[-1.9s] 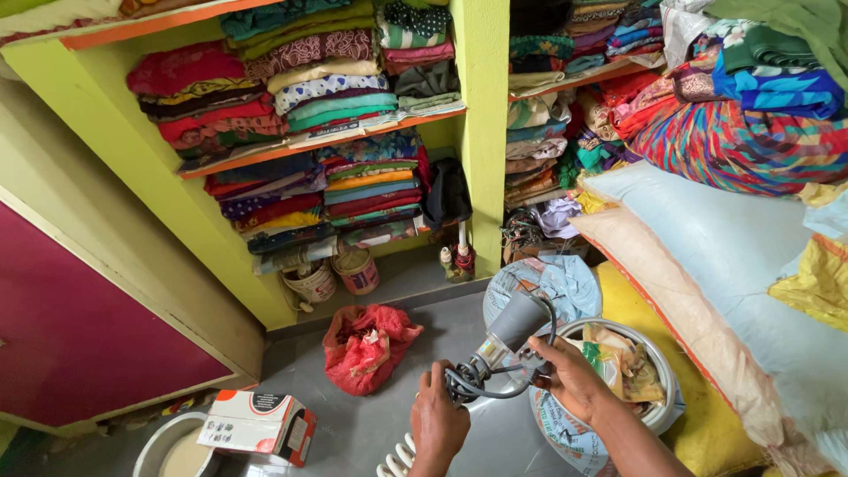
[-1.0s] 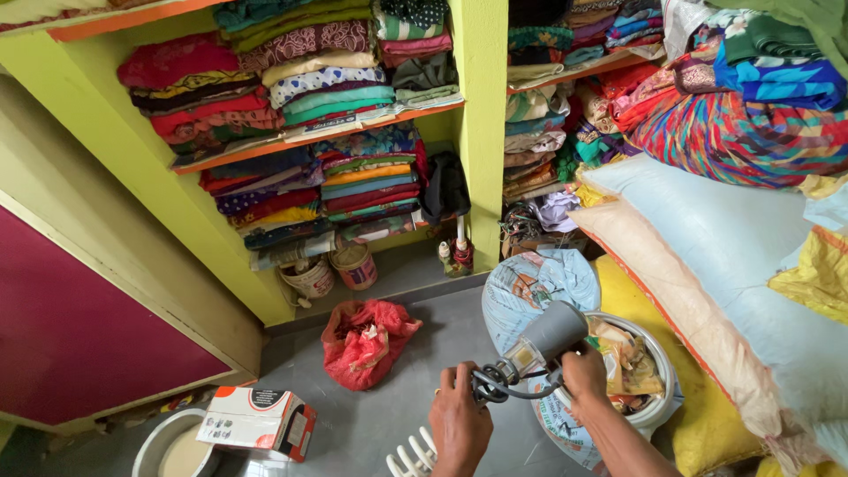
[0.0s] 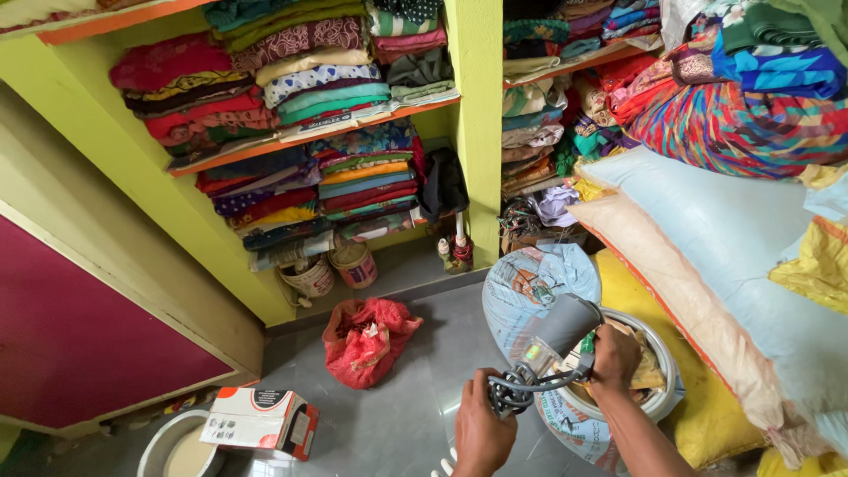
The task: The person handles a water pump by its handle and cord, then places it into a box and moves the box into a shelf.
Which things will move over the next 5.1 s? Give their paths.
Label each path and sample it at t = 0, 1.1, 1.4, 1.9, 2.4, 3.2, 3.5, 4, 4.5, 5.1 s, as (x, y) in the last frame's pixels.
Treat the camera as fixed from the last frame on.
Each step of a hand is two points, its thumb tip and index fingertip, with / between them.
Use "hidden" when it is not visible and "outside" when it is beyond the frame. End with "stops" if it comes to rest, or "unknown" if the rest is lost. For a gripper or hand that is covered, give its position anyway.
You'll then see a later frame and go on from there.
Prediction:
grey immersion heater with white coil and cord: (522, 378) (505, 373) (508, 365) (512, 365) (518, 370) (529, 372) (531, 368) (544, 356) (540, 358) (530, 352)
left hand: (512, 415)/(496, 377) (482, 370)/(482, 394) (516, 389)/(481, 382) (519, 388)/(482, 383) (528, 398)/(489, 394) (547, 398)/(499, 380) (548, 399)/(506, 380) (550, 392)/(528, 360) (534, 387)/(515, 358) (531, 377)/(517, 349)
right hand: (597, 330)/(596, 341) (546, 380)/(548, 333) (550, 354)/(558, 345) (557, 343)/(557, 339) (570, 345)/(564, 348) (576, 340)/(572, 336) (579, 344)/(570, 332) (592, 333)/(583, 323) (584, 340)/(589, 332) (580, 333)/(572, 330)

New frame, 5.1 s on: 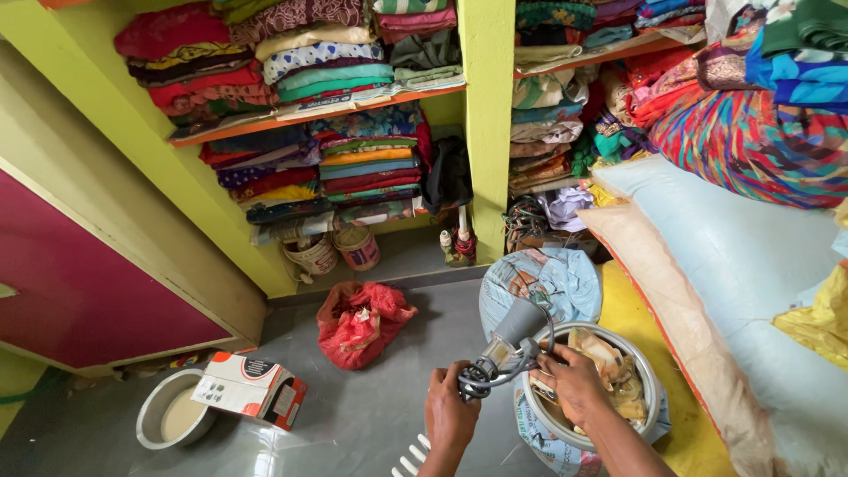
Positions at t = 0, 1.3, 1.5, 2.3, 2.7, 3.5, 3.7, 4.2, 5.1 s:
grey immersion heater with white coil and cord: (484, 368) (481, 358) (476, 359) (464, 359) (432, 364) (321, 333) (269, 321) (219, 295) (234, 282)
left hand: (476, 397)/(467, 364) (497, 360)/(469, 304) (505, 351)/(475, 305) (483, 340)/(448, 321) (416, 323)/(396, 318) (352, 327)/(349, 323) (294, 315)/(293, 315) (248, 296)/(249, 297) (230, 302)/(231, 310)
right hand: (543, 354)/(537, 349) (516, 339)/(510, 321) (520, 341)/(514, 319) (495, 342)/(500, 332) (484, 403)/(490, 342) (378, 369)/(379, 338) (327, 348)/(317, 305) (301, 310)/(279, 279) (293, 309)/(290, 290)

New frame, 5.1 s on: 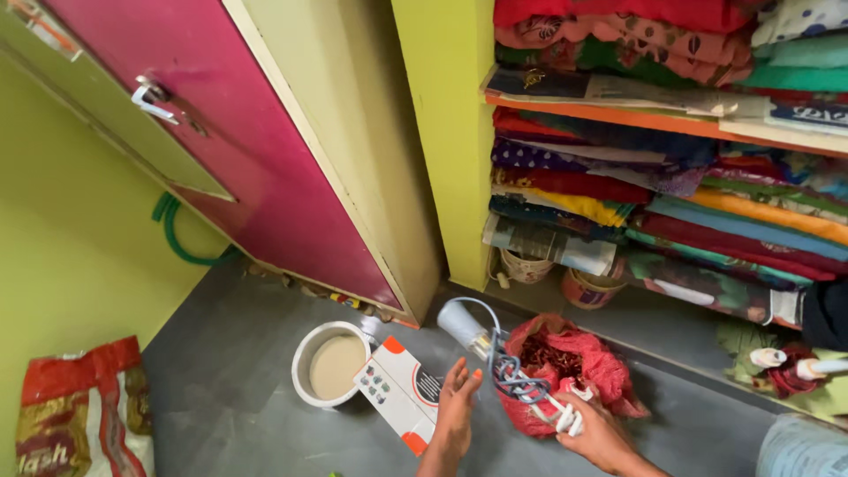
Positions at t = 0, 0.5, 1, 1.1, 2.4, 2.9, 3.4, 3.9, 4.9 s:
grey immersion heater with white coil and cord: (501, 364) (528, 359) (612, 351) (624, 352) (607, 279) stops
left hand: (477, 377)/(461, 365) (474, 373)/(464, 361) (573, 384)/(558, 369) (578, 389)/(564, 373) (549, 346)/(545, 336) (536, 337)/(532, 327) (545, 341)/(544, 327) stops
right hand: (562, 437)/(560, 395) (580, 427)/(577, 388) (666, 412)/(659, 378) (670, 409)/(666, 376) (628, 300)/(636, 285) (632, 299)/(636, 284) (627, 293)/(621, 281) (591, 285)/(588, 277) (578, 265)/(578, 256)

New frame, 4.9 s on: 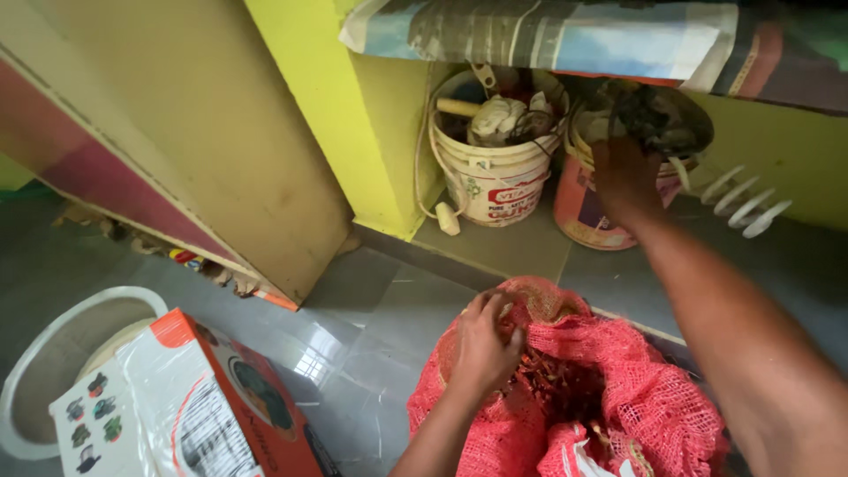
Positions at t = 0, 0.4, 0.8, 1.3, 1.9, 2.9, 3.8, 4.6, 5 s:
grey immersion heater with white coil and cord: (652, 129) (652, 129) (652, 129) (652, 129) (671, 140) (576, 115) stops
red mesh sack of dried chillies: (563, 388) (563, 388) (563, 388) (563, 388) (563, 388) (573, 431) (441, 398) (431, 402) (413, 458)
left hand: (517, 328)/(513, 295) (495, 379)/(488, 348) (486, 402)/(471, 363) (483, 401)/(446, 348) (459, 386)/(434, 341) (490, 414)/(438, 338) (478, 459)/(436, 364) (454, 411)/(416, 348) (427, 388)/(386, 335)
right hand: (594, 175)/(596, 151) (610, 206)/(605, 154) (619, 273)/(612, 243) (719, 215)/(816, 191) (722, 213)/(782, 201) (658, 281)/(672, 267) (462, 370)/(460, 349) (504, 409)/(479, 356) (509, 376)/(491, 334)

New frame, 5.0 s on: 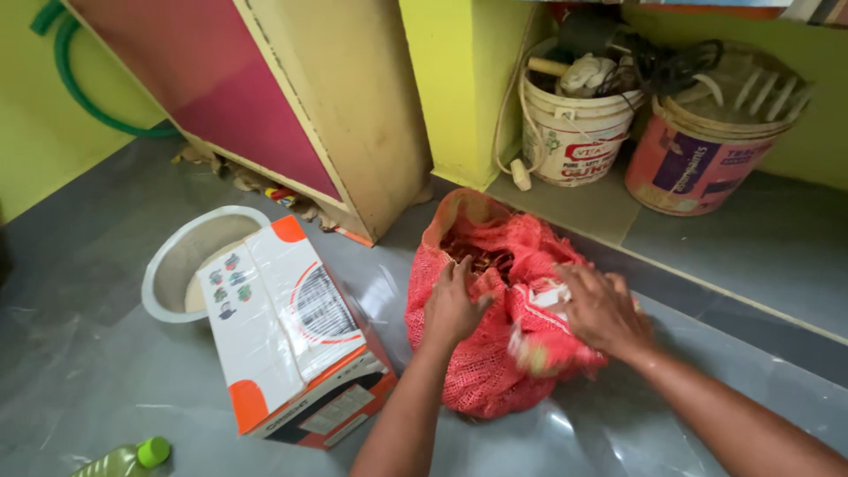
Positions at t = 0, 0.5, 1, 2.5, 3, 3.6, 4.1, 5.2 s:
orange and white water pump box: (292, 331) (291, 335) (298, 330) (426, 339) (447, 331) (728, 333) outside outside
left hand: (495, 300)/(463, 253) (323, 263)/(289, 243) (258, 313)/(235, 305) (344, 334)/(336, 363) (355, 320)/(349, 343) (619, 315)/(606, 295) (746, 359)/(716, 325) outside/(779, 251)
right hand: (570, 304)/(558, 266) (479, 286)/(476, 255) (348, 337)/(356, 303) (501, 304)/(515, 299) (545, 308)/(542, 321) outside outside outside

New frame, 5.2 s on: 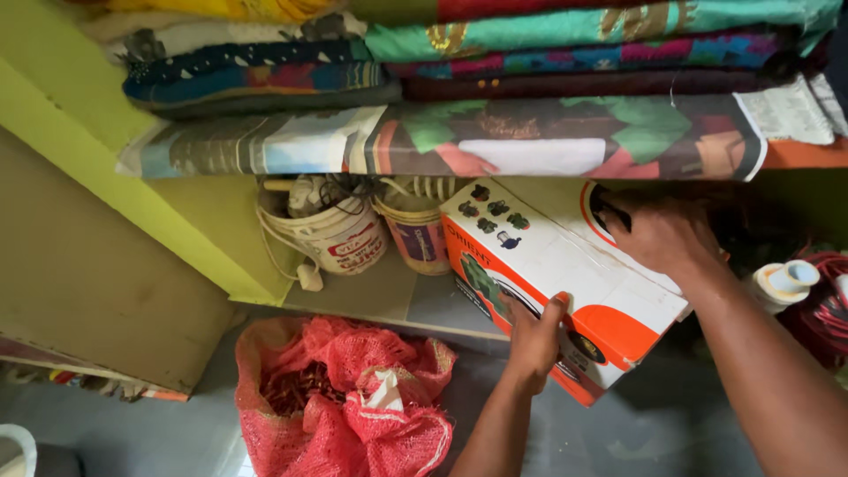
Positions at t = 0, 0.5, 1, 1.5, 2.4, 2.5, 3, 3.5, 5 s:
left hand: (561, 300)/(502, 297) (564, 294)/(503, 291) (573, 292)/(508, 288) (548, 336)/(520, 311) (453, 389)/(448, 365) (455, 388)/(451, 364) (482, 375)/(476, 350) (474, 338)/(467, 317) (456, 342)/(438, 299)
right hand: (605, 214)/(605, 197) (599, 205)/(597, 192) (638, 205)/(635, 193) (685, 255)/(682, 249) (600, 324)/(690, 268) (608, 320)/(700, 260) (607, 317)/(674, 255) (597, 330)/(639, 288) (617, 312)/(654, 262)

